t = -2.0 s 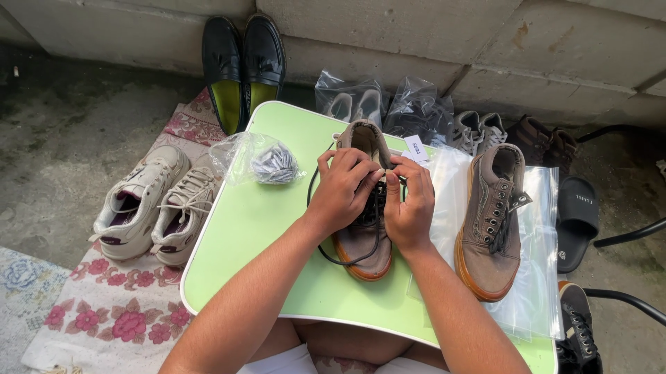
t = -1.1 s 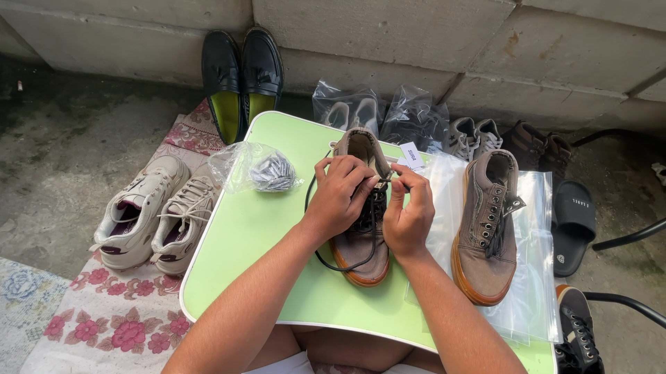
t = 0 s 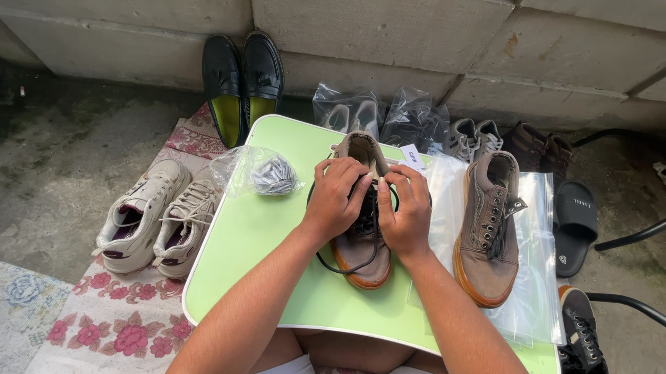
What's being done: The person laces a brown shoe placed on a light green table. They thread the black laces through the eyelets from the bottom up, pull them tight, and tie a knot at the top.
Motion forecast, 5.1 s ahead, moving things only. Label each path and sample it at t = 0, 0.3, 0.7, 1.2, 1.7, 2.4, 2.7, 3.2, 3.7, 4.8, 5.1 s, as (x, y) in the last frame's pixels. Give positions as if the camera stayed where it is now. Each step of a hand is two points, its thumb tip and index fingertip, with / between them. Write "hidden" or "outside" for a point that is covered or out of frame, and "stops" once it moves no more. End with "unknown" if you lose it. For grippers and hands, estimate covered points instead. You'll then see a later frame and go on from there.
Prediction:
left hand: (371, 176)/(371, 174) (371, 175)/(370, 173) (372, 175)/(370, 173) (372, 176)/(370, 174) (369, 173)/(368, 173) (368, 170)/(366, 176) (367, 173)/(370, 176) (367, 172)/(368, 179) (361, 167)/(368, 170) (363, 179)/(373, 172) (374, 189)/(376, 180)
right hand: (382, 180)/(381, 181) (382, 180)/(381, 180) (382, 179)/(381, 180) (382, 179)/(381, 180) (384, 178)/(383, 180) (389, 177)/(388, 183) (389, 179)/(388, 184) (399, 182)/(406, 188) (400, 181)/(405, 180) (374, 191)/(390, 200) (386, 196)/(388, 194)

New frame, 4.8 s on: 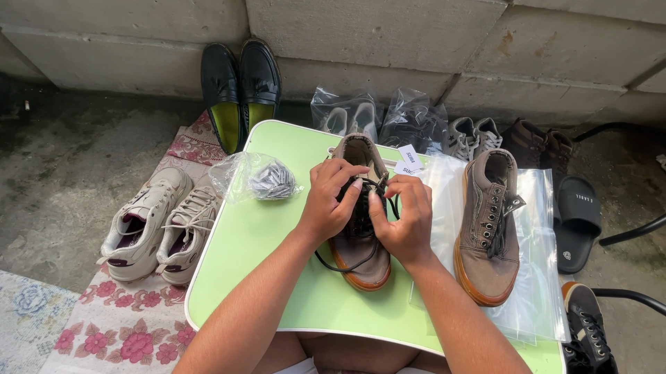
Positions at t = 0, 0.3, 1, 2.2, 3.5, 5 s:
left hand: (360, 180)/(370, 173) (371, 190)/(372, 181) (292, 193)/(348, 175) (368, 189)/(372, 167) (371, 181)/(328, 136) (361, 175)/(324, 142)
right hand: (371, 192)/(387, 200) (382, 197)/(384, 195) (368, 197)/(373, 170) (385, 189)/(386, 189) (354, 201)/(357, 182) (392, 188)/(387, 191)

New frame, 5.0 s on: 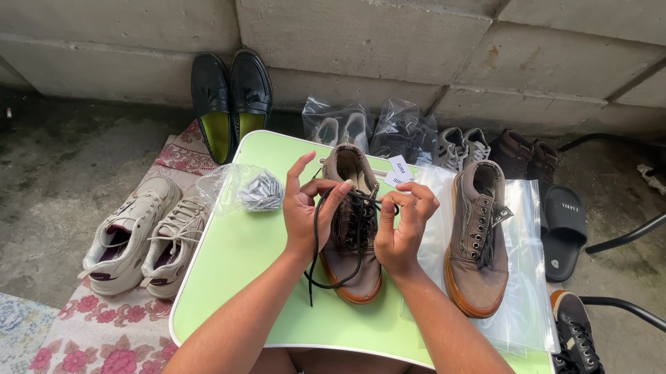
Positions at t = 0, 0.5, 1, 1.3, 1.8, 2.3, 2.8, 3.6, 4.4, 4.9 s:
left hand: (353, 187)/(315, 153) (358, 191)/(343, 169) (356, 184)/(352, 180) (364, 195)/(359, 186) (339, 180)/(334, 175) (357, 193)/(350, 183) (355, 191)/(353, 188) (287, 169)/(281, 159) (329, 176)/(330, 176) (340, 202)/(363, 192)
right hand: (383, 199)/(379, 202) (360, 208)/(369, 191) (358, 205)/(369, 184) (353, 206)/(358, 185) (369, 197)/(374, 206) (347, 232)/(353, 213) (354, 210)/(358, 184) (380, 212)/(385, 192) (369, 217)/(353, 208) (371, 214)/(373, 223)

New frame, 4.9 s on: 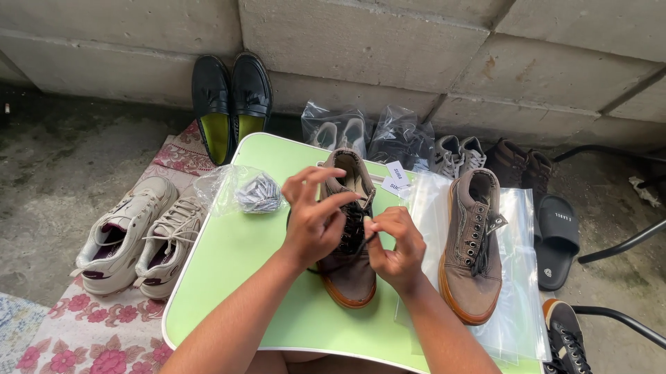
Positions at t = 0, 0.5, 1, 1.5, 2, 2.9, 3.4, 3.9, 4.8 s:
black shoelace: (353, 226) (365, 217) (362, 213) (359, 207) (360, 212) stops
left hand: (337, 207)/(361, 198) (361, 206)/(358, 206) (344, 190)/(346, 194) (331, 185)/(336, 198) (360, 210)/(359, 208) (363, 205)/(363, 201) (366, 217)/(365, 193) (371, 215)/(365, 204) (355, 209)/(350, 217)
right hand: (368, 220)/(370, 229) (462, 224)/(453, 219) (440, 204)/(436, 183) (399, 210)/(413, 184) (353, 216)/(360, 191) (371, 218)/(368, 203) (366, 208)/(367, 202) (367, 212)/(368, 204) (387, 203)/(383, 195)

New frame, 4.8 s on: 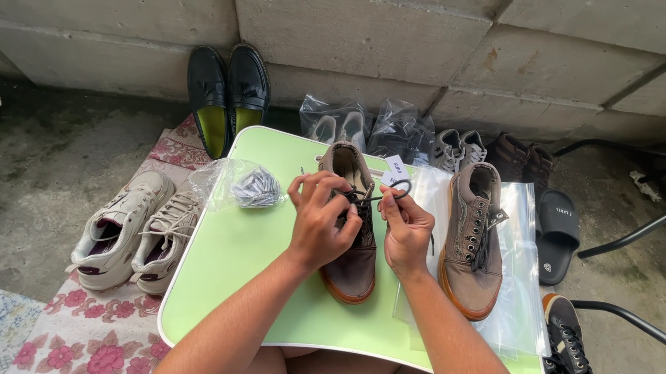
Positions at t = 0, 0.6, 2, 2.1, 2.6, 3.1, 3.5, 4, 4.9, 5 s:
left hand: (355, 203)/(350, 211) (348, 210)/(344, 217) (368, 208)/(357, 213) (365, 204)/(354, 209) (348, 203)/(337, 219) (366, 211)/(361, 212) (370, 208)/(365, 211) (369, 204)/(368, 206) (371, 208)/(366, 202) (365, 204)/(361, 205)
right hand: (387, 197)/(383, 189) (403, 191)/(397, 180) (372, 207)/(367, 197) (376, 207)/(370, 196) (398, 200)/(391, 188) (385, 201)/(378, 192) (376, 203)/(367, 196) (377, 200)/(374, 202) (374, 205)/(370, 202) (373, 206)/(369, 201)

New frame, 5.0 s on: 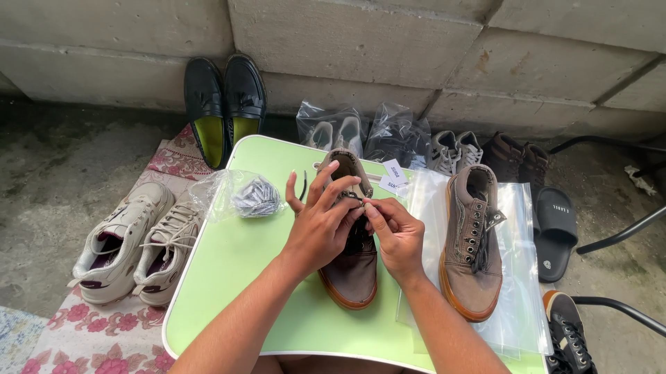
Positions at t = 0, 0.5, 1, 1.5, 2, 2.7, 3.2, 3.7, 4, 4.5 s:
left hand: (361, 206)/(357, 207) (352, 201)/(343, 207) (359, 208)/(349, 213) (361, 211)/(351, 216) (358, 206)/(349, 215) (361, 208)/(354, 214) (364, 210)/(357, 209) (367, 209)/(356, 183) (329, 187)/(328, 178) (357, 204)/(354, 193)
right hand: (369, 207)/(365, 203) (363, 211)/(363, 214) (377, 201)/(371, 207) (396, 195)/(391, 201) (389, 200)/(392, 184) (399, 198)/(393, 203) (376, 203)/(373, 214) (370, 206)/(370, 216) (380, 199)/(378, 208) (366, 206)/(369, 211)

